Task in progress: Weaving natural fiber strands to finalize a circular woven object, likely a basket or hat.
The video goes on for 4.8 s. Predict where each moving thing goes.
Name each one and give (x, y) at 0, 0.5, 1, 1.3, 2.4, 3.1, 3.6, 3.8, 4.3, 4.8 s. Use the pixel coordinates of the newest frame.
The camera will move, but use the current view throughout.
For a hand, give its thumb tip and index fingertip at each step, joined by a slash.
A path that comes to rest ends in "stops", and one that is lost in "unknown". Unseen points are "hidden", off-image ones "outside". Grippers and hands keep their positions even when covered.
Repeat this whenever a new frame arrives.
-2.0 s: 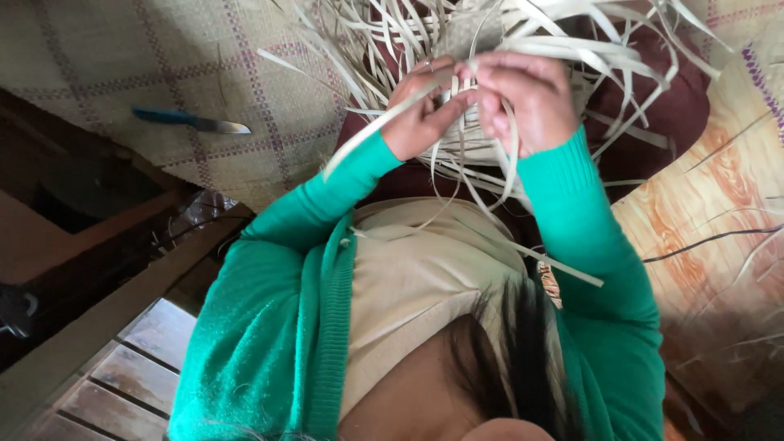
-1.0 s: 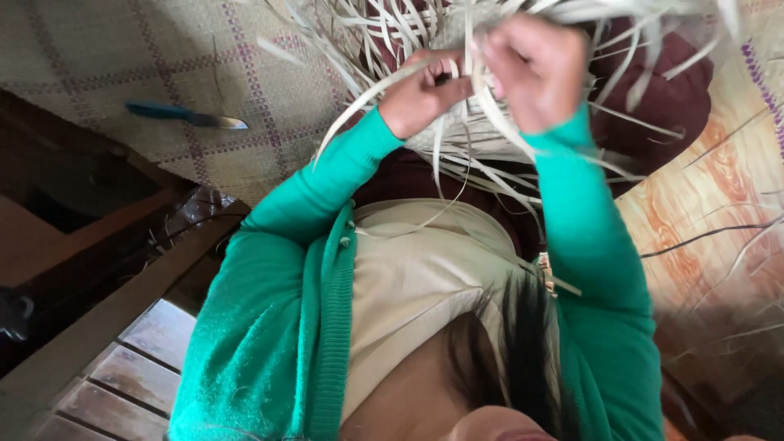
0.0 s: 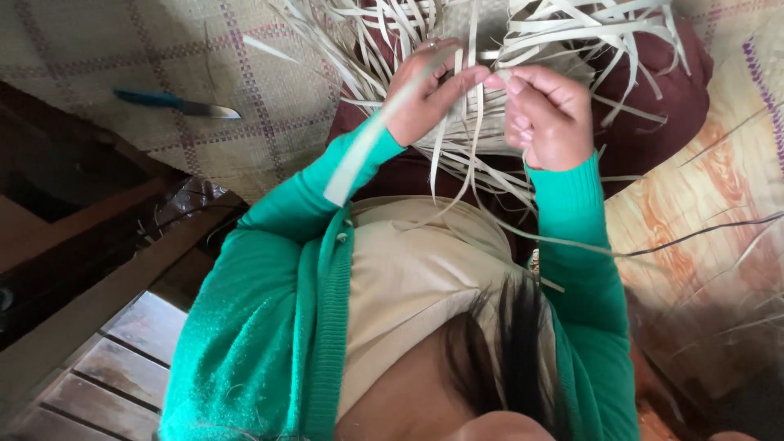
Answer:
partly woven straw basket: (488, 78) (499, 77) (489, 66) (481, 71) (462, 71) (457, 66) (470, 71) stops
left hand: (480, 76)/(470, 67) (472, 91)/(484, 74) (481, 68)/(468, 41) (479, 69)/(483, 60) (469, 52)/(464, 52) (445, 52)/(447, 73) (459, 69)/(454, 78) (458, 74)/(450, 81) (452, 61)/(446, 76) (464, 68)/(445, 38)
right hand: (512, 87)/(500, 80) (508, 41)/(496, 33) (501, 69)/(496, 30) (494, 49)/(494, 36) (509, 162)/(499, 152) (460, 52)/(461, 38) (449, 36)/(446, 26) (450, 36)/(446, 31) (468, 93)/(451, 87) (456, 39)/(454, 41)

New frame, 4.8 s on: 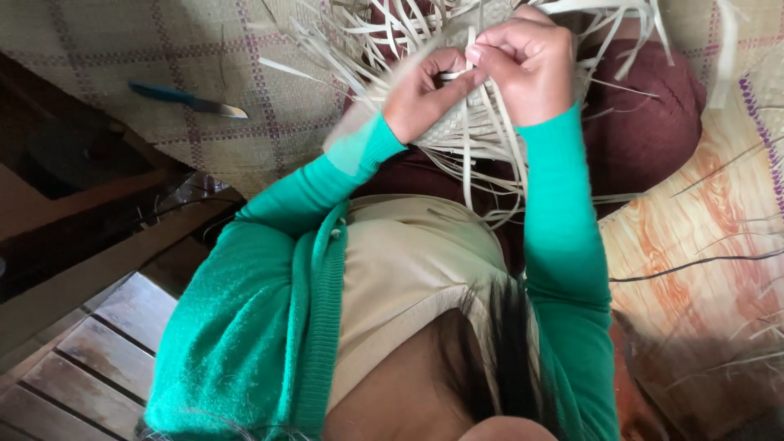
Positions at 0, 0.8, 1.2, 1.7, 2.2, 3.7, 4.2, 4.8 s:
partly woven straw basket: (485, 81) (499, 77) (497, 82) (497, 81) (500, 85) (495, 71) (499, 97) (519, 73)
left hand: (479, 80)/(464, 50) (485, 74)/(475, 97) (488, 89)/(470, 90) (469, 82)/(460, 93) (441, 81)/(446, 81) (495, 31)/(493, 22) (434, 16)/outside (474, 53)/(470, 54)
right hand: (474, 52)/(473, 54) (537, 67)/(536, 41) (494, 94)/(516, 100) (494, 115)/(481, 100) (550, 79)/(543, 78) (517, 79)/(512, 74) (522, 95)/(521, 85) (542, 91)/(581, 38)

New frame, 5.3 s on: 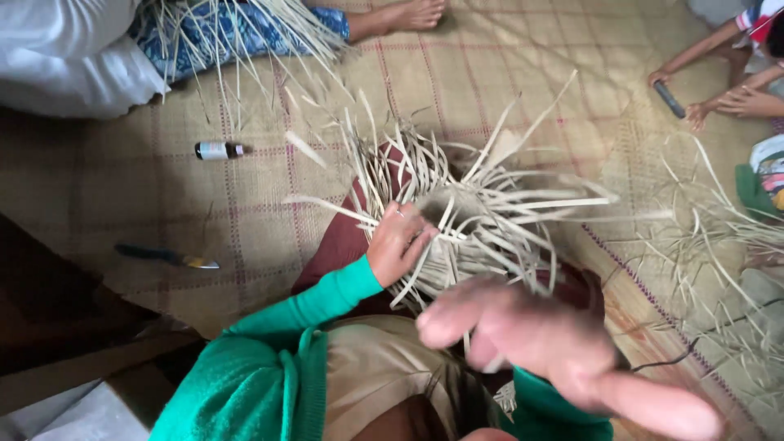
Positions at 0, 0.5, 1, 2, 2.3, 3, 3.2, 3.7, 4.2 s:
partly woven straw basket: (463, 230) (464, 235) (435, 235) (465, 244) (477, 230) (486, 229) stops
left hand: (438, 230)/(427, 234) (442, 235)/(433, 238) (422, 243)/(415, 246) (443, 251)/(441, 249) (452, 227)/(452, 224) (473, 232)/(475, 226) (475, 229)/(471, 227) (466, 227)/(465, 223) (462, 241)/(469, 231)
right hand: (667, 417)/(505, 341) (449, 379)/(451, 362) (412, 260)/(419, 263) (460, 216)/(461, 222) (589, 228)/(588, 225) (478, 239)/(479, 246) (474, 242)/(470, 240) (505, 247)/(497, 241) (480, 250)/(477, 245)

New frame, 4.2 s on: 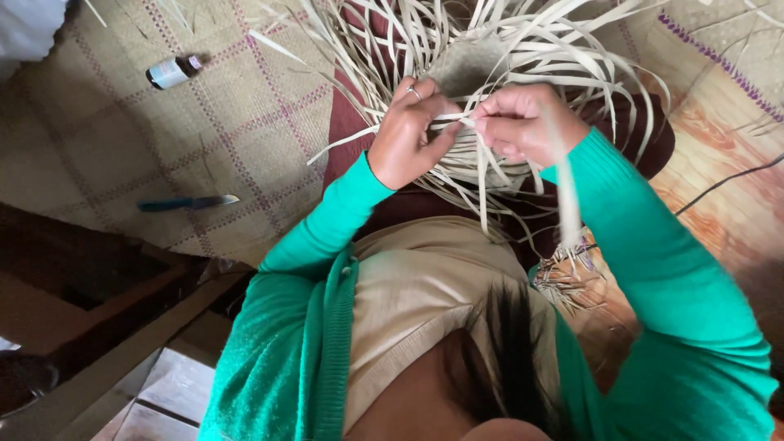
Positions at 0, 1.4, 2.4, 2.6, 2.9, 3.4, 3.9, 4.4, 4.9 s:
partly woven straw basket: (480, 103) (468, 106) (463, 108) stops
left hand: (451, 129)/(458, 114) (437, 122)/(437, 120) (430, 115)/(423, 122) (434, 117)/(429, 124) (434, 120)/(435, 122) (434, 121)/(429, 123) (427, 114)/(432, 121) (432, 116)/(431, 116) (442, 123)/(436, 122)
right hand: (483, 132)/(478, 126) (473, 112)/(477, 112) (480, 129)/(480, 121) (467, 123)/(457, 109) (445, 107)/(446, 89) (442, 102)/(431, 94) (437, 137)/(433, 129) (451, 138)/(450, 124) (456, 69)/(454, 75)

